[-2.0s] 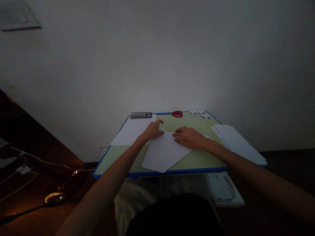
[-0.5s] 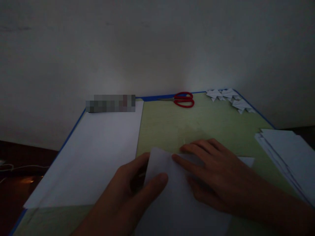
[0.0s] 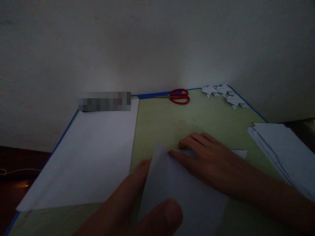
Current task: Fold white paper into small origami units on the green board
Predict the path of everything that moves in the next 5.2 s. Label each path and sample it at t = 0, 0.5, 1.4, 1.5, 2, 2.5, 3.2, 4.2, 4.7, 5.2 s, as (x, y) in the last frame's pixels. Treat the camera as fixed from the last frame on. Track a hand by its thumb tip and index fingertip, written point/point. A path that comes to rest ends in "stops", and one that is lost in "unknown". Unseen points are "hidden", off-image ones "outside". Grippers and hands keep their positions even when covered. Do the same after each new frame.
creased white paper piece: (183, 200) (185, 201) (181, 205) (180, 207) (185, 206) (181, 209) (187, 208) (185, 205) (184, 204) (176, 201)
right hand: (181, 161)/(171, 153) (183, 161)/(171, 153) (186, 162)/(172, 155) (186, 163)/(172, 155) (182, 161)/(173, 158) (186, 163)/(173, 157) (186, 165)/(171, 157) (189, 168)/(170, 159) (190, 170)/(173, 163) (187, 168)/(171, 160)

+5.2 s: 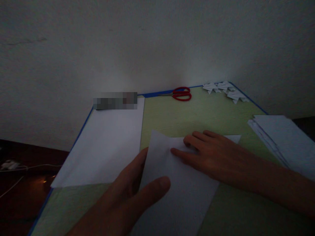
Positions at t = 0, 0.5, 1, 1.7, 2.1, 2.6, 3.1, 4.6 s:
creased white paper piece: (179, 180) (186, 181) (182, 181) (181, 181) (185, 180) (177, 180) (178, 181) (180, 178)
left hand: (171, 171)/(164, 146) (166, 171)/(163, 149) (166, 178)/(165, 151) (163, 180)/(158, 150) (163, 174)/(161, 147) (158, 183)/(163, 155) (156, 194)/(157, 159) (158, 169)/(158, 146)
right hand: (189, 156)/(174, 149) (186, 159)/(176, 153) (188, 157)/(173, 150) (189, 158)/(174, 153) (189, 161)/(176, 154) (190, 160)/(173, 152) (191, 169)/(175, 157) (184, 173)/(174, 157)

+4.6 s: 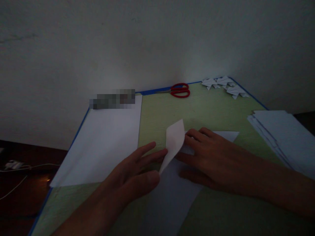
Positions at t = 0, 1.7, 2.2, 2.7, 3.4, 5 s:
creased white paper piece: (177, 176) (176, 173) (167, 174) (167, 172) (172, 172) (165, 171)
left hand: (154, 168)/(155, 145) (151, 180)/(155, 153) (128, 189)/(141, 160) (132, 185)/(144, 158) (142, 173)/(155, 155) (129, 180)/(142, 159)
right hand: (182, 170)/(172, 154) (181, 169)/(171, 157) (179, 164)/(167, 152) (181, 162)/(165, 155) (181, 163)/(167, 157) (179, 163)/(166, 158)

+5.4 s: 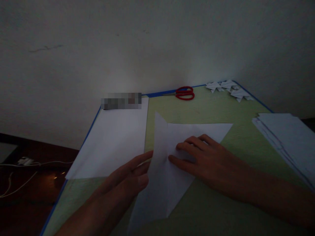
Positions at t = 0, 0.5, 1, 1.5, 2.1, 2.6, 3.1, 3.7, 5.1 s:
creased white paper piece: (172, 164) (179, 163) (169, 163) (173, 161) (171, 161) (172, 161) (168, 162) (170, 162) (168, 169)
left hand: (139, 175)/(147, 157) (149, 180)/(157, 159) (138, 180)/(145, 161) (147, 180)/(154, 162) (143, 177)/(151, 159) (145, 183)/(151, 160) (136, 185)/(145, 163) (147, 168)/(153, 151) (156, 145)/(159, 132)
right hand: (183, 163)/(171, 157) (179, 175)/(177, 164) (179, 176)/(171, 161) (181, 172)/(170, 164) (181, 173)/(171, 165) (181, 173)/(171, 165) (181, 173)/(170, 165) (180, 173)/(168, 163) (186, 183)/(169, 147)

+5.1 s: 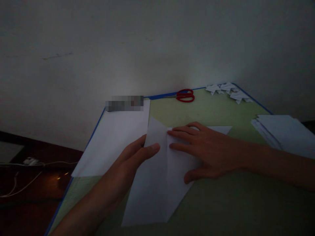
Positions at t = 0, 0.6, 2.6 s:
creased white paper piece: (169, 167) (173, 165) (172, 156)
left hand: (157, 144)/(161, 132) (163, 128)/(175, 126) unknown
right hand: (186, 181)/(170, 147) (184, 184)/(169, 149) (178, 202)/(167, 172)

